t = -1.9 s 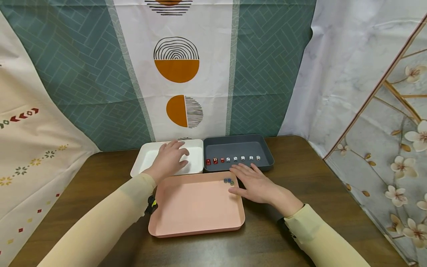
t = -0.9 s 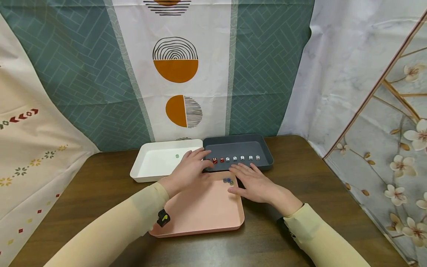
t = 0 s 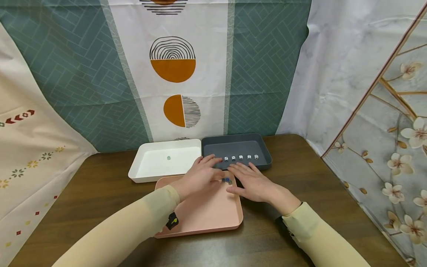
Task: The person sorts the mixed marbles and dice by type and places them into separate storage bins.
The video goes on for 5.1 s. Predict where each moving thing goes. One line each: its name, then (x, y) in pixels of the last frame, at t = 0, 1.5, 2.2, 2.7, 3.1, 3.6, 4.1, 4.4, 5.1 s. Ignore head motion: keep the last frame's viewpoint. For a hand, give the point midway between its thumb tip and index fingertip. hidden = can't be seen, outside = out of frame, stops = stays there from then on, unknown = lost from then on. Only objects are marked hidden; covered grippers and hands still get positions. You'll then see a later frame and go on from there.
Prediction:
pale teal glass marble: (223, 179) (223, 179) (219, 180) (214, 179) (204, 174) (190, 169) (179, 166) (173, 164) (163, 161)
left hand: (220, 180) (217, 184) (216, 184) (211, 182) (201, 179) (187, 173) (176, 170) (170, 168) (160, 164)

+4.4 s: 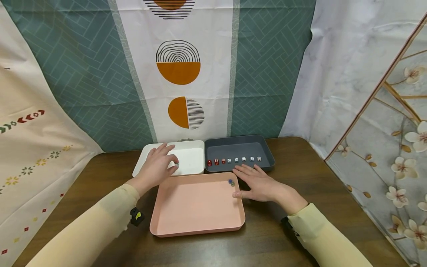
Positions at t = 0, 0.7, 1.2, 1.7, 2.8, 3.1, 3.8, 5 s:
pale teal glass marble: (177, 165) (167, 162) (164, 161) (167, 161) (168, 160) (174, 157) stops
left hand: (173, 168) (164, 165) (162, 164) (165, 164) (166, 163) (165, 163) (165, 161) (183, 160)

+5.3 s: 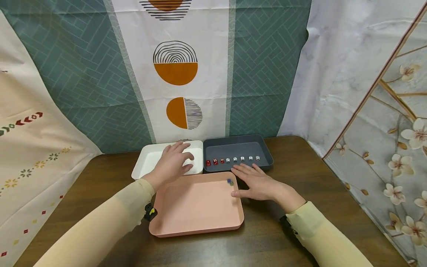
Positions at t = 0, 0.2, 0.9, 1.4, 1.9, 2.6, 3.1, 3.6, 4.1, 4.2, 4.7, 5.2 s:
blue glass marble: (229, 180) (229, 180) (229, 180) (229, 180) (229, 180) (229, 180) (228, 181) (227, 181) (226, 182) (226, 182) (226, 181) (215, 175)
left hand: (189, 164) (194, 166) (209, 173) (218, 178) (223, 180) (227, 182) (227, 183) (225, 185) (225, 186) (225, 186) (224, 184) (213, 179)

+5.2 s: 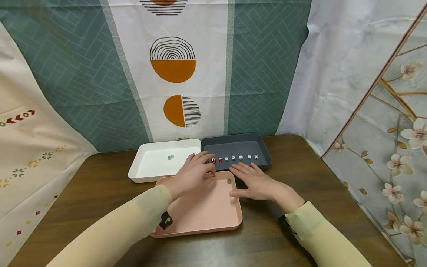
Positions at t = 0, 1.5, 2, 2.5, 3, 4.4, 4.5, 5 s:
blue glass marble: (213, 175) (172, 162) (166, 163) (165, 163) (166, 162) (170, 157) stops
left hand: (212, 179) (170, 165) (163, 165) (163, 166) (164, 165) (161, 162) (163, 161) (176, 162)

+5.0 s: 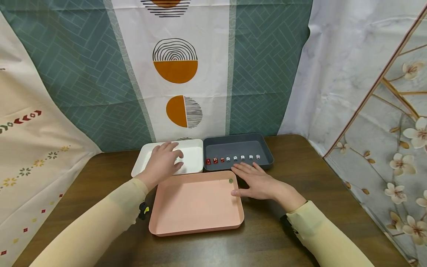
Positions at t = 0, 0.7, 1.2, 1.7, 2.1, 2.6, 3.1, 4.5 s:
left hand: (178, 162) (201, 169) (212, 174) (221, 178) (225, 180) (228, 180) (229, 181) (223, 184)

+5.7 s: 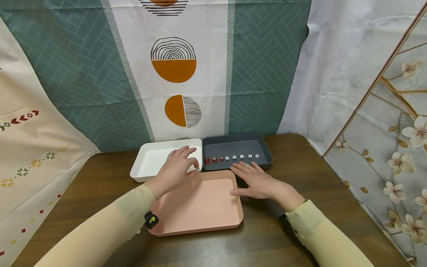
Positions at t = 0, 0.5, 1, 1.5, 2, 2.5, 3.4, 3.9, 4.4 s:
green glass marble: (197, 168) (188, 167) (175, 163) (166, 162) (166, 162) (167, 160) (168, 159) (171, 158) (171, 158)
left hand: (194, 172) (184, 169) (172, 165) (164, 163) (163, 164) (164, 164) (165, 162) (162, 163) (161, 161)

